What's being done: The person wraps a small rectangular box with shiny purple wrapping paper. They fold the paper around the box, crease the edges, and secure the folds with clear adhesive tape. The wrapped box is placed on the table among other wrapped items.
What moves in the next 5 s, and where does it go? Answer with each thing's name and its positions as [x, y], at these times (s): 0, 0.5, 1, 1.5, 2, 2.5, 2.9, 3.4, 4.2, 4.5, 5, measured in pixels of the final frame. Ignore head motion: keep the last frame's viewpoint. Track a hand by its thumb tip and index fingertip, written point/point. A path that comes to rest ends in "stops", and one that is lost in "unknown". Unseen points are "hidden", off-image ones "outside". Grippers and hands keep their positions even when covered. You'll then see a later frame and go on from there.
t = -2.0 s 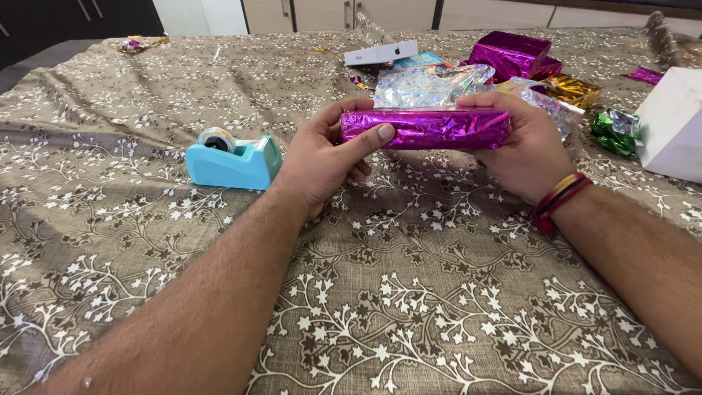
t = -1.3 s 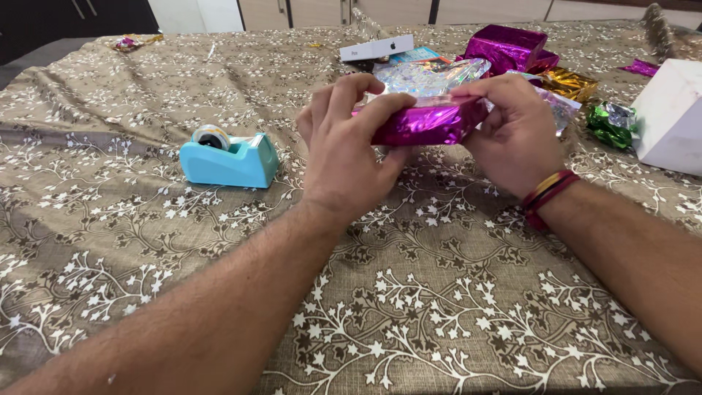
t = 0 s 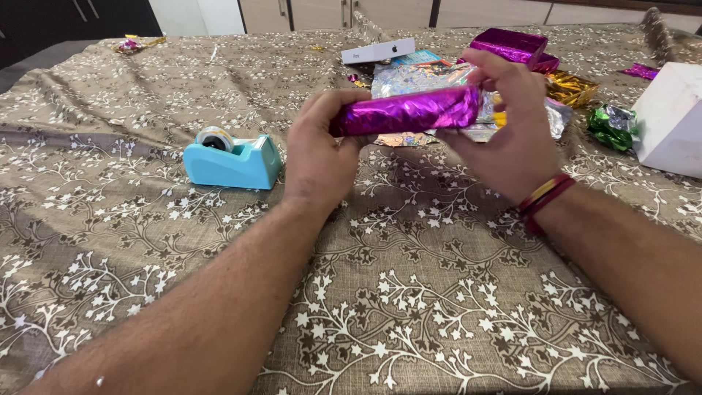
flat box wrapped in purple foil: [408, 112] [422, 106] [379, 114] [426, 87] [424, 107] [408, 117] [421, 103] [414, 121] [413, 125] [398, 105] [415, 112]
left hand: [369, 135]/[367, 99] [332, 104]/[311, 76] [341, 105]/[338, 92] [378, 145]/[370, 93] [370, 149]/[358, 109] [364, 137]/[364, 94] [384, 133]/[361, 97] [394, 153]/[372, 73] [378, 151]/[362, 94] [376, 142]/[356, 113] [406, 162]/[371, 64]
right hand: [447, 135]/[468, 65] [450, 135]/[475, 102] [429, 141]/[450, 77] [472, 101]/[468, 68] [456, 128]/[461, 86] [483, 87]/[461, 93] [455, 128]/[459, 81] [450, 130]/[468, 103] [447, 135]/[456, 103] [444, 137]/[503, 53] [446, 132]/[471, 96]

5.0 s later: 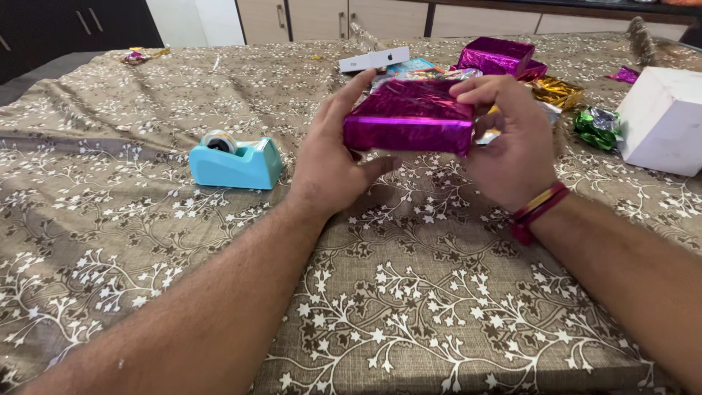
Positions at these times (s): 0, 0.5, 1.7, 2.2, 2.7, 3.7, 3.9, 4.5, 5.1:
flat box wrapped in purple foil: [411, 116] [347, 85] [287, 96] stops
purple and silver wrapping paper sheet: [450, 77] [450, 77] [437, 93] [432, 95] [427, 118] [407, 124] [399, 124] [362, 122] [383, 115]
orange and blue trimmer box: [415, 68] [415, 68] [415, 68] [415, 68] [415, 68] [415, 68] [415, 68] [422, 75] [458, 63]
yellow-handled scissors: [487, 95] [487, 95] [487, 95] [487, 95] [499, 128] [522, 107] [511, 124] [518, 126] [518, 126]
left hand: [404, 163]/[371, 71] [316, 97]/[317, 66] [404, 107]/[384, 97] [380, 116]/[385, 108] [348, 137]/[346, 136] [431, 170]/[403, 143] [425, 165]/[401, 142] [423, 162]/[416, 135] [429, 167]/[450, 125]
right hand: [440, 135]/[463, 102] [456, 140]/[485, 94] [478, 120]/[491, 102] [481, 134]/[476, 129] [504, 89]/[505, 92] [514, 125]/[534, 95] [524, 107]/[528, 86] [428, 95]/[438, 82] [484, 72]/[481, 69]

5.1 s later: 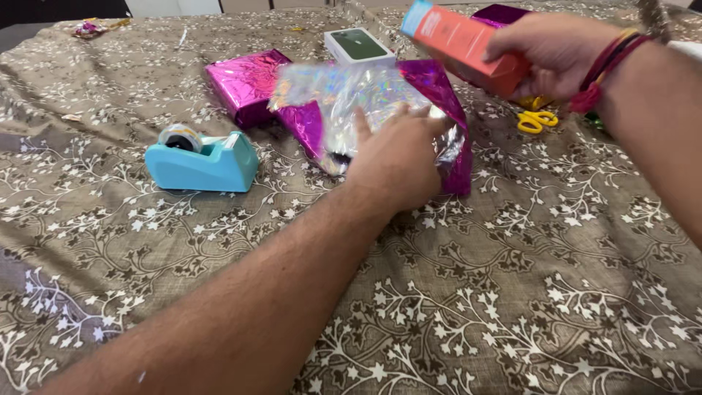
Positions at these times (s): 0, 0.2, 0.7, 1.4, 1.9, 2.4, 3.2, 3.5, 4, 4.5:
purple and silver wrapping paper sheet: [373, 115] [400, 127] [341, 145] [342, 127] [333, 156] [333, 156] [330, 158] [375, 170] [344, 204] [341, 208]
orange and blue trimmer box: [465, 47] [468, 16] [398, 118] [429, 142] [420, 143] [401, 144] [396, 136] [395, 125] [376, 155] [374, 159]
light blue tape dispenser: [201, 165] [201, 165] [201, 165] [201, 165] [204, 180] [166, 152] [146, 145] stops
left hand: [427, 171]/[451, 120] [470, 187]/[475, 168] [444, 191]/[436, 171] [325, 128]/[297, 110] [254, 176]/[236, 109] [199, 170]/[187, 118] [326, 113]/[308, 115] [300, 119]/[297, 125] [273, 143]/[266, 155] [271, 147]/[266, 150]
right hand: [490, 55]/[486, 51] [478, 7]/outside [442, 135]/[446, 97] [468, 172]/[457, 111] [454, 172]/[440, 117] [437, 173]/[428, 116] [445, 168]/[447, 95] [440, 156]/[444, 88] [443, 187]/[423, 120] [425, 187]/[402, 101]

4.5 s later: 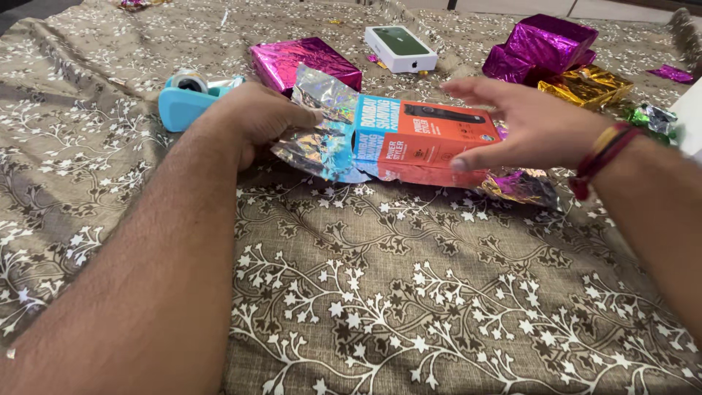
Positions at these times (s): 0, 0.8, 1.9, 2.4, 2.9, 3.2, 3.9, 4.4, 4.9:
purple and silver wrapping paper sheet: [400, 171] [395, 172] [406, 175] [417, 172] [419, 171] [419, 169] [436, 170] [461, 154] [467, 159]
left hand: [319, 120]/[311, 124] [328, 108]/[317, 104] [369, 115]/[364, 99] [368, 118]/[349, 67] [371, 114]/[337, 44] [371, 119]/[331, 42] [369, 118]/[371, 98] [376, 115]/[378, 100] [375, 115]/[374, 96]
right hand: [464, 171]/[447, 87] [450, 167]/[440, 120] [450, 165]/[442, 119] [452, 158]/[442, 115] [441, 120]/[444, 88] [372, 59]/[362, 60] [474, 76]/[474, 71] [555, 138]/[560, 124] [546, 95]/[546, 88]

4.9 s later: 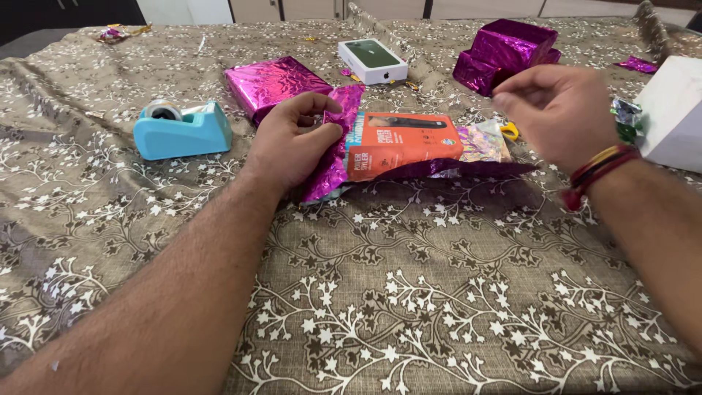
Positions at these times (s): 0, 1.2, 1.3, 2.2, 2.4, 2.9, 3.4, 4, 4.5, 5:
purple and silver wrapping paper sheet: [411, 171] [367, 178] [384, 182] [351, 164] [350, 164] [348, 156] [352, 160] [356, 169] [355, 164] [355, 163]
orange and blue trimmer box: [403, 142] [404, 150] [406, 150] [384, 146] stops
left hand: [339, 131]/[338, 113] [312, 171]/[332, 142] [312, 175]/[335, 139] [328, 171]/[331, 135] [321, 168]/[333, 134] [325, 166]/[331, 134] [336, 166]/[332, 135] [332, 166]/[331, 142] [331, 165]/[315, 140] [334, 164]/[344, 138]
right hand: [503, 100]/[503, 93] [452, 178]/[438, 147] [451, 181]/[437, 150] [378, 205]/[385, 195] [374, 202]/[377, 184] [352, 182]/[361, 122] [369, 174]/[385, 112] [363, 161]/[362, 144] [366, 154]/[372, 140] [375, 148]/[385, 132]

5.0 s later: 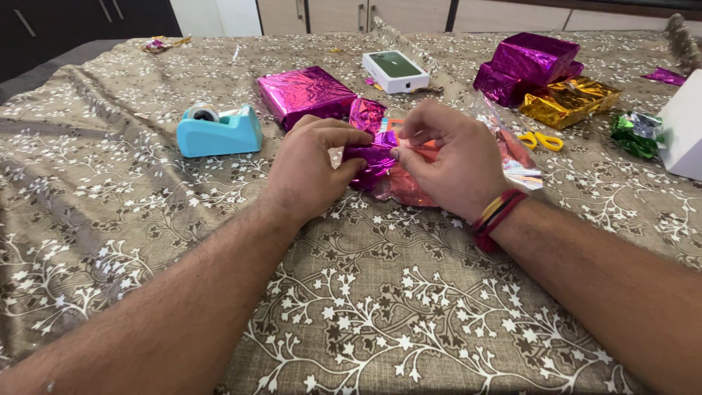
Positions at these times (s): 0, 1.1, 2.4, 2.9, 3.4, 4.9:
purple and silver wrapping paper sheet: [378, 161] [381, 158] [377, 158] [371, 152] [371, 152] [420, 161]
left hand: [359, 162]/[369, 138] [363, 173]/[365, 142] [362, 170]/[364, 145] [365, 167]/[364, 146] [362, 175]/[366, 145] [369, 161]/[352, 136]
right hand: [397, 148]/[407, 134] [396, 206]/[392, 177] [403, 195]/[384, 171] [381, 174]/[383, 166] [382, 166]/[393, 159] [460, 146]/[474, 147]

